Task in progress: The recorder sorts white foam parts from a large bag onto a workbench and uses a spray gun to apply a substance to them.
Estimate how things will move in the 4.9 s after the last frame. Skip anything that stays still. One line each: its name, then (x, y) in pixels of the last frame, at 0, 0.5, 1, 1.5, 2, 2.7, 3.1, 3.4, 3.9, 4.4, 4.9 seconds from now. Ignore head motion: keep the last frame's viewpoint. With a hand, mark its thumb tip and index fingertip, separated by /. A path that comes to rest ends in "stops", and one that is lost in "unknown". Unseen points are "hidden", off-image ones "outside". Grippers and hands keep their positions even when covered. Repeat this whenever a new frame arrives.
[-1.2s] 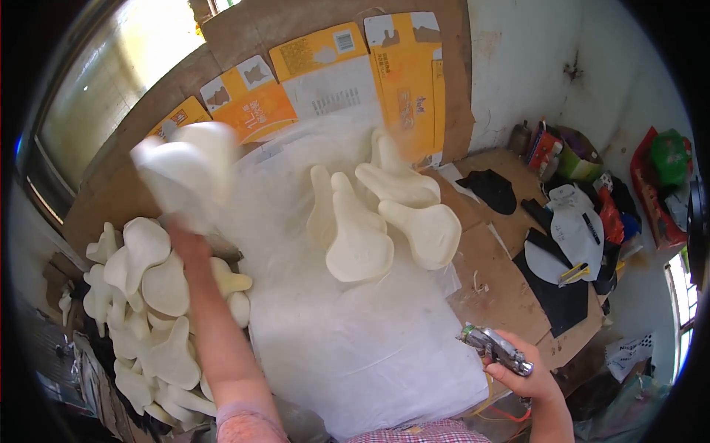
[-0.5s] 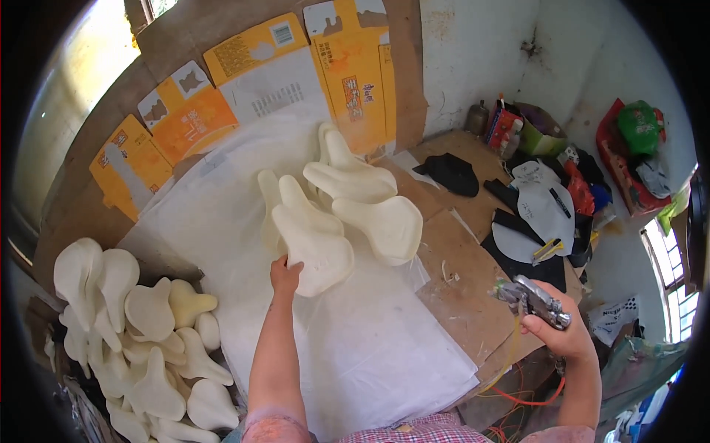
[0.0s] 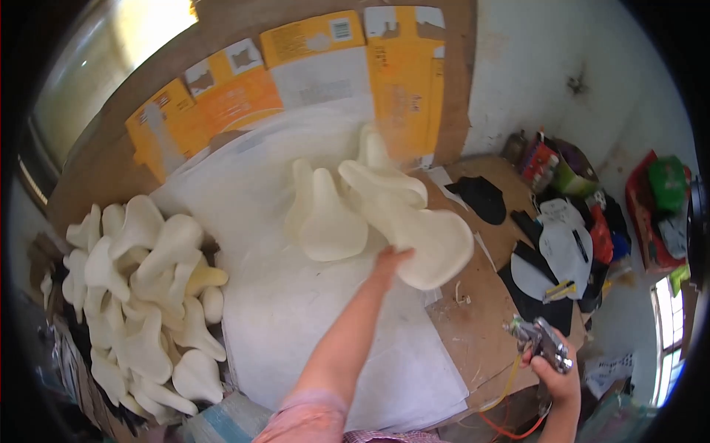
metal spray gun: (544, 343) (480, 351) (462, 320) (493, 318) (497, 312) (508, 308) (447, 324) (436, 322) (509, 304) (505, 291) (494, 302)
white foam saddle pad: (430, 246) (115, 180) hidden hidden hidden hidden hidden hidden hidden hidden hidden
white foam saddle pad: (409, 236) (409, 236) (238, 244) (282, 198) (325, 208) (397, 181) (118, 199) hidden hidden hidden hidden
white foam saddle pad: (331, 224) (331, 224) (331, 224) (331, 224) (347, 247) (230, 212) (153, 186) hidden hidden hidden hidden
white foam saddle pad: (387, 185) (387, 185) (387, 185) (387, 185) (387, 185) (387, 185) (387, 185) (387, 185) (316, 293) (324, 219) (409, 216)
white foam saddle pad: (300, 202) (300, 202) (300, 202) (300, 202) (300, 202) (300, 202) (300, 202) (300, 202) (300, 202) (307, 184) (386, 176)
left hand: (409, 250)/(406, 247) (125, 223)/(142, 216) (260, 287)/(240, 282) (296, 255)/(289, 237) (320, 260)/(313, 240) (405, 220)/(394, 207) (125, 228)/(142, 215) (293, 272)/(286, 254) (292, 286)/(295, 274) (298, 228)/(293, 210) (378, 217)/(365, 191)
right hand: (533, 361)/(535, 327) (471, 372)/(473, 337) (439, 346)/(453, 304) (475, 336)/(492, 299) (483, 328)/(493, 299) (499, 323)/(506, 299) (443, 343)/(447, 308) (424, 341)/(430, 308) (496, 320)/(505, 287) (493, 304)/(498, 281) (485, 316)/(490, 293)

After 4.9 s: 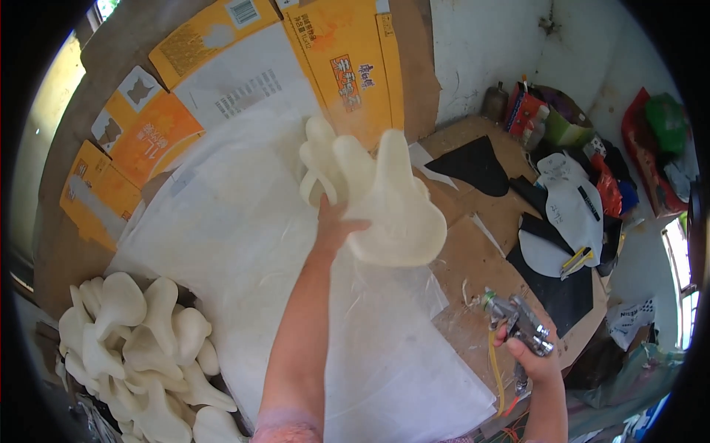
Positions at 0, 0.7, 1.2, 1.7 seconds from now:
metal spray gun: (519, 322) (551, 301) (503, 303) (434, 329)
white foam saddle pad: (397, 216) (87, 282) hidden hidden
white foam saddle pad: (357, 177) (108, 256) hidden hidden
white foam saddle pad: (337, 158) (337, 158) (333, 168) (61, 258)
left hand: (361, 224)/(339, 195) (98, 313)/(103, 304) (324, 195)/(305, 176) (71, 301)/(79, 295)
right hand: (511, 344)/(512, 308) (535, 325)/(540, 283) (495, 321)/(496, 294) (429, 347)/(428, 325)

